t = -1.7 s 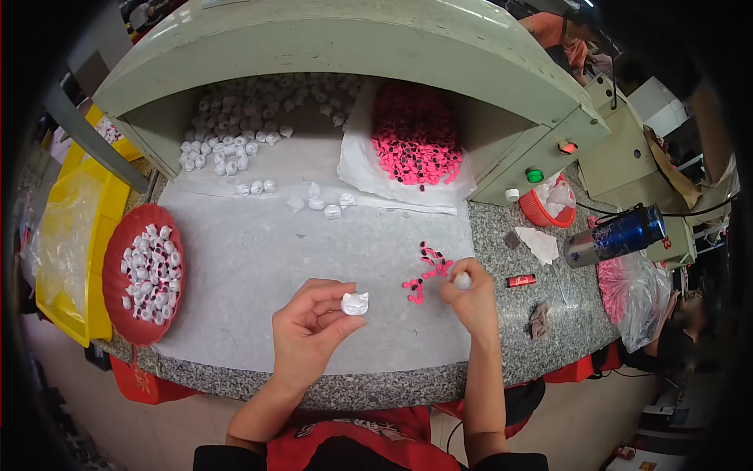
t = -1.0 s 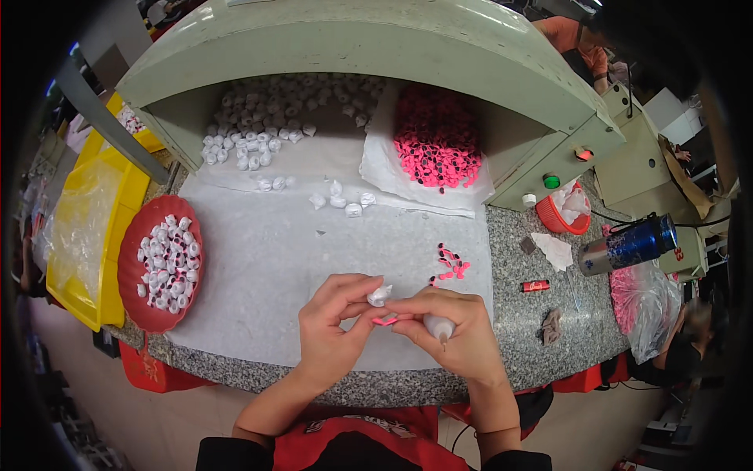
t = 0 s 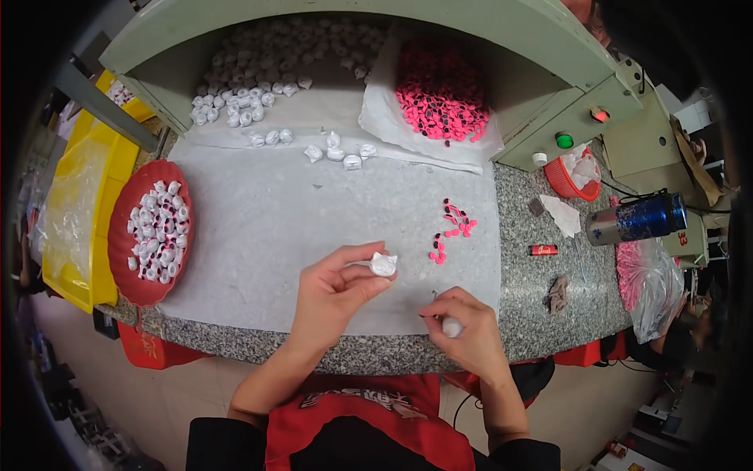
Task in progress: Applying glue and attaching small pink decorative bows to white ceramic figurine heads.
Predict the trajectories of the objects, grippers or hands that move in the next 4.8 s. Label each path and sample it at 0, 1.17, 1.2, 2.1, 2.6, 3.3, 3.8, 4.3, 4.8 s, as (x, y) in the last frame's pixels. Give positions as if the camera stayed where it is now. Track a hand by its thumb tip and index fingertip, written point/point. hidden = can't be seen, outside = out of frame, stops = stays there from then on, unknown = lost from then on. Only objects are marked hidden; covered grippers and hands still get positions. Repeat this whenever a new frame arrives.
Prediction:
translucent glue bottle with needle tip: (452, 326) (450, 300) (449, 300) (453, 294) (426, 301) (422, 298) (435, 295) (426, 308) (440, 293)
white ceramic figurine head: (384, 265) (394, 281) (393, 281) (397, 292) (383, 282) (371, 287) (388, 281) (383, 280) (392, 282)
small pink and black bow: hidden (399, 291) (399, 291) (394, 283) (386, 273) (373, 278) (388, 273) (384, 272) (392, 274)
left hand: (379, 281)/(379, 247) (389, 291)/(394, 268) (388, 290)/(393, 268) (395, 303)/(391, 278) (365, 283)/(376, 268) (364, 294)/(357, 280) (379, 291)/(368, 273) (376, 286)/(375, 270) (384, 296)/(375, 269)
right hand: (428, 324)/(425, 314) (406, 293)/(411, 279) (405, 293)/(410, 278) (403, 299)/(410, 284) (381, 290)/(395, 271) (374, 301)/(380, 279) (393, 290)/(400, 272) (380, 296)/(411, 263) (393, 296)/(400, 275)

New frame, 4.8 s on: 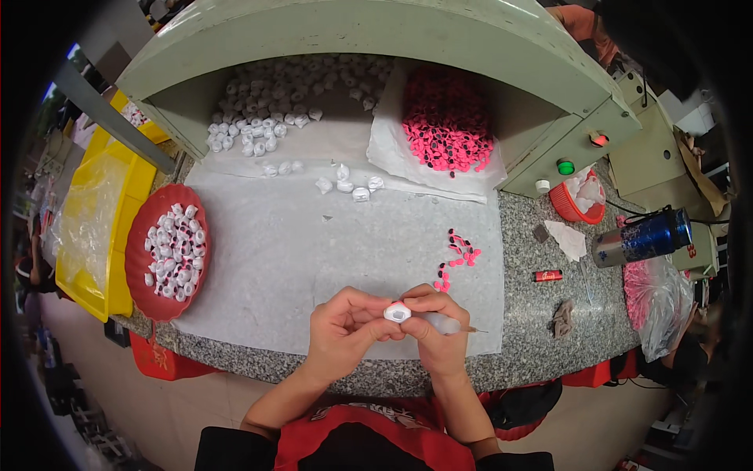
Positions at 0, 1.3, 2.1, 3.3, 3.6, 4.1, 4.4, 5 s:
translucent glue bottle with needle tip: (442, 323) (423, 324) (423, 306) (452, 301) (455, 365) (448, 364) (441, 369) (447, 366)
white ceramic figurine head: (398, 312) (384, 306) (378, 309) hidden hidden hidden hidden hidden
white ceramic figurine head: (324, 185) (324, 185) (324, 185) (366, 286) (370, 294) stops
small pink and black bow: (399, 304) (388, 316) (384, 303) hidden hidden hidden hidden hidden
left hand: (390, 324)/(383, 300) (374, 320)/(378, 288) (379, 322)/(373, 295) (364, 294)/(372, 265) (369, 312)/(366, 278) stops
right hand: (399, 325)/(406, 306) (388, 317)/(395, 301) (387, 317)/(386, 298) (436, 314)/(454, 283) (432, 359)/(455, 333) (420, 355)/(439, 332) (417, 357)/(430, 339) unknown

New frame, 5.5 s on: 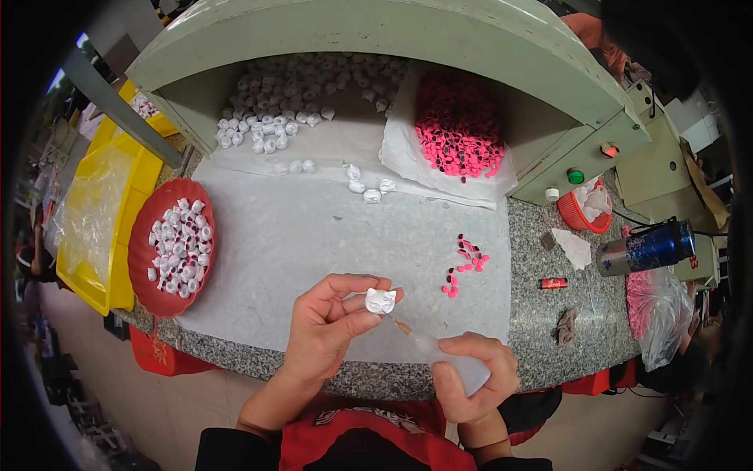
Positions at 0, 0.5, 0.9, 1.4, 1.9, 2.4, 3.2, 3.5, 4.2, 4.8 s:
translucent glue bottle with needle tip: (462, 369) (471, 282) (459, 332) (457, 331) (453, 336) (443, 339) (443, 322) (422, 313) (442, 318) (467, 367)
white ceramic figurine head: (380, 301) (394, 294) (399, 297) (403, 315) (403, 321) (408, 312) (393, 322) (370, 311) hidden hidden
white ceramic figurine head: (309, 166) (309, 166) (309, 166) (309, 166) (309, 166) (309, 166) (309, 166) (309, 166) (342, 221) (385, 292)
small pink and black bow: hidden (450, 274) (410, 320) (408, 325) (404, 328) (407, 317) hidden hidden hidden hidden
left hand: (374, 317)/(373, 284) (386, 312)/(385, 280) (392, 312)/(394, 286) (396, 330)/(399, 301) (397, 328)/(399, 311) (391, 309)/(395, 290) (393, 334)/(388, 316) (374, 323)/(370, 303) (312, 164)/(301, 152) (384, 309)/(378, 274)
right hand: (438, 357)/(451, 338) (462, 280)/(469, 277) (421, 325)/(429, 315) (413, 328)/(423, 312) (412, 331)/(415, 316) (410, 320)/(419, 303) (400, 329)/(402, 315) (383, 314)/(387, 304) (411, 315)/(426, 285) (436, 358)/(463, 333)

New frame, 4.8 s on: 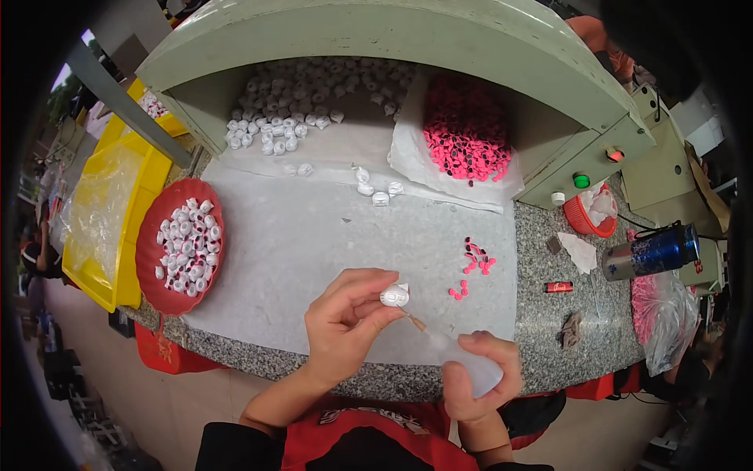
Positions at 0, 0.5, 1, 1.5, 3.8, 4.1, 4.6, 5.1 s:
translucent glue bottle with needle tip: (473, 369) (468, 365) (469, 366) (470, 368) (458, 332) (456, 330) (449, 336) (461, 323)
white ceramic figurine head: (394, 294) (392, 296) (390, 298) (391, 301) (408, 312) (405, 313) (415, 314) (417, 319)
small pink and black bow: (458, 291) (458, 291) (458, 291) (458, 291) (412, 322) (409, 323) (414, 315) (418, 310)
right hand: (443, 360)/(469, 335) (438, 355)/(461, 335) (438, 354)/(457, 337) (442, 355)/(460, 338) (416, 328)/(423, 309) (413, 328)/(421, 313) (413, 321)/(426, 301) (416, 331)/(428, 310)

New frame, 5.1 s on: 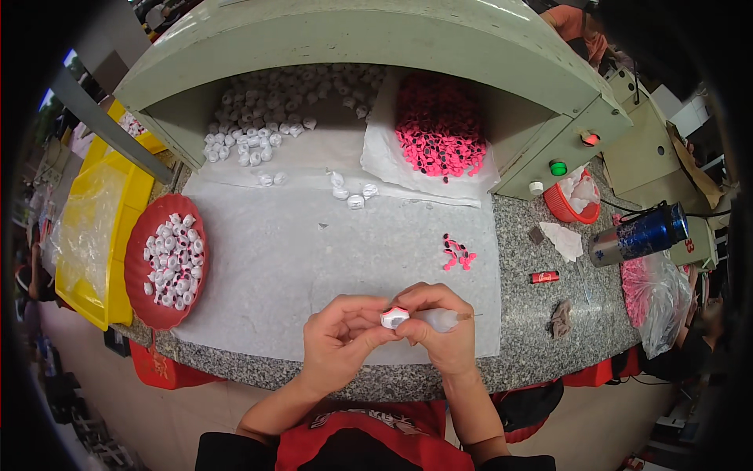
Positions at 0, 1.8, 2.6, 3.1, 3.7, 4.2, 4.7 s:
translucent glue bottle with needle tip: (439, 319) (397, 310) (451, 353) (440, 359) (440, 362) (446, 364) (473, 311)
white ceramic figurine head: (280, 178) (280, 178) (357, 290) stops
left hand: (389, 332)/(383, 305) (212, 221)/(206, 207) (362, 309)/(354, 272) stops
right hand: (393, 330)/(404, 308) (363, 315)/(377, 296) (427, 344)/(449, 316) (412, 351)/(431, 330) (414, 351)/(427, 336) (421, 351)/(434, 335) (458, 317)/(464, 304)

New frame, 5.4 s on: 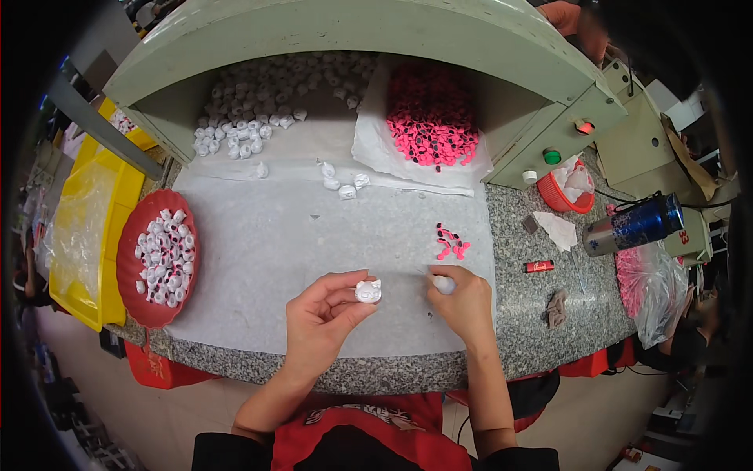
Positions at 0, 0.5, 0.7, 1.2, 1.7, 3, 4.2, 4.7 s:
translucent glue bottle with needle tip: (444, 284) (441, 317) (434, 309) (430, 320) (431, 318) (416, 307) (437, 296) (439, 348)
white ceramic figurine head: (368, 291) (369, 290) (374, 295) (378, 301) (382, 306) (372, 311) hidden hidden
white ceramic figurine head: (261, 171) (261, 171) (261, 171) (261, 171) (261, 171) hidden (357, 290) (353, 287)
small pink and black bow: (407, 298) (391, 311) (378, 305) (386, 312) hidden hidden hidden hidden
left hand: (369, 308)/(364, 274) (370, 306)/(368, 277) (374, 310)/(371, 282) (373, 313)/(377, 289) (376, 312)/(381, 292) (368, 322)/(364, 303) (345, 302)/(358, 265) (356, 306)/(349, 271)
right hand: (434, 283)/(438, 269) (392, 317)/(398, 304) (385, 311)/(394, 301) (385, 319)/(389, 293) (387, 319)/(394, 301) (371, 317)/(383, 303) (421, 310)/(439, 272) (412, 341)/(431, 317)

